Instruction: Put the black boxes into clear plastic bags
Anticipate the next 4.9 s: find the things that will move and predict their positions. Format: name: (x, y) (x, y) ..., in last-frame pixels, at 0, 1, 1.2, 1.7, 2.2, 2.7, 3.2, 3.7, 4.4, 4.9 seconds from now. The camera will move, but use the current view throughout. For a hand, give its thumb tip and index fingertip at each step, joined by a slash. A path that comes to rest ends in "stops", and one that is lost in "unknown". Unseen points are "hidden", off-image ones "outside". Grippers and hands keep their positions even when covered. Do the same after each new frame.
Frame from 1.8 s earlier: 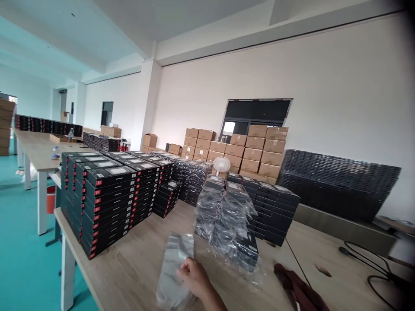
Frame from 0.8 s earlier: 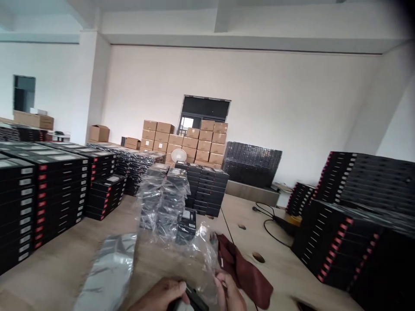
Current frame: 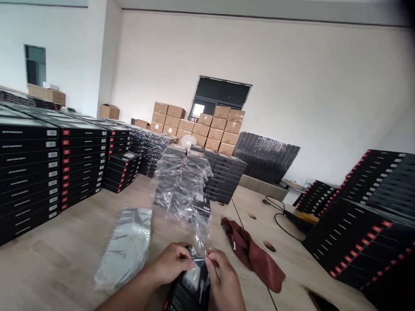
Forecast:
black product box: (191, 285) (188, 279) (188, 280) (182, 289) (183, 289) (183, 288) (183, 285) (185, 279) (185, 273) (196, 267)
clear plastic bag: (198, 235) (201, 240) (201, 245) (211, 241) (199, 248) (198, 249) (198, 249) (201, 245) (196, 240) (205, 242)
left hand: (197, 265)/(195, 270) (193, 266)/(193, 264) (192, 267)/(192, 266) (181, 275)/(191, 256) (187, 280)/(192, 263) (185, 279)/(187, 256) (185, 273)/(188, 253) (186, 260)/(188, 246) (186, 251)/(187, 238) (191, 246)/(191, 238)
right hand: (209, 259)/(207, 259) (204, 259)/(204, 265) (210, 255)/(212, 258) (223, 255)/(225, 259) (213, 256)/(213, 266) (206, 261)/(206, 266) (209, 261)/(207, 264) (215, 257)/(217, 269) (212, 261)/(212, 267) (218, 257)/(218, 263)

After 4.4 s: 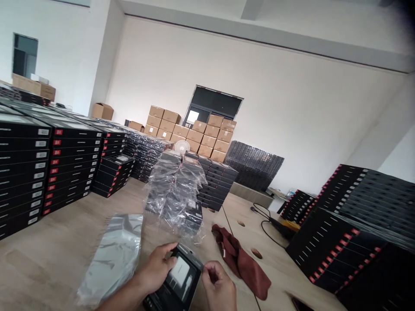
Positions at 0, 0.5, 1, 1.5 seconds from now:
black product box: (176, 280) (189, 274) stops
clear plastic bag: (189, 246) (198, 249) (189, 259) (188, 267)
left hand: (179, 258)/(180, 244) (185, 253)/(185, 244) (167, 287)/(172, 270) (171, 290)/(175, 273)
right hand: (204, 267)/(204, 273) (211, 263)/(210, 270) (193, 293)/(193, 270) (190, 295)/(192, 260)

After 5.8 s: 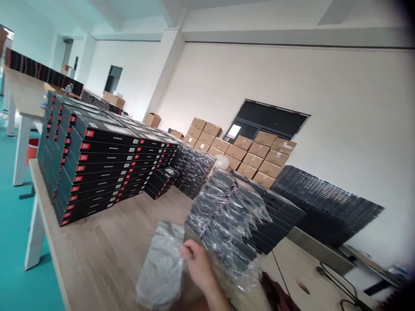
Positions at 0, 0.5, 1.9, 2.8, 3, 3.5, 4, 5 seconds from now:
clear plastic bag: (170, 255) (279, 308) (245, 296) outside outside outside (250, 310) (241, 298)
right hand: (183, 247)/(181, 255) outside outside outside outside outside outside outside

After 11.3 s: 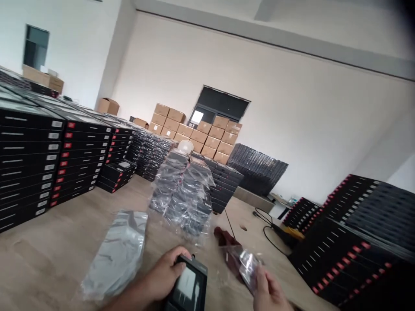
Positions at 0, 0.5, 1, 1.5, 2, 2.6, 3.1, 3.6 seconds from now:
black product box: (187, 285) (182, 297) (179, 285) (176, 286) (178, 286) (179, 303) (179, 298) (179, 299)
clear plastic bag: (167, 241) (194, 263) (191, 253) (189, 255) (192, 254) (200, 259) (204, 259) (200, 257)
left hand: (186, 267)/(191, 260) (193, 279)/(190, 282) (185, 259)/(181, 268) (187, 264)/(180, 270) (185, 262)/(184, 266) (184, 292)/(188, 275) (184, 284)/(182, 260) (184, 282)/(186, 264)

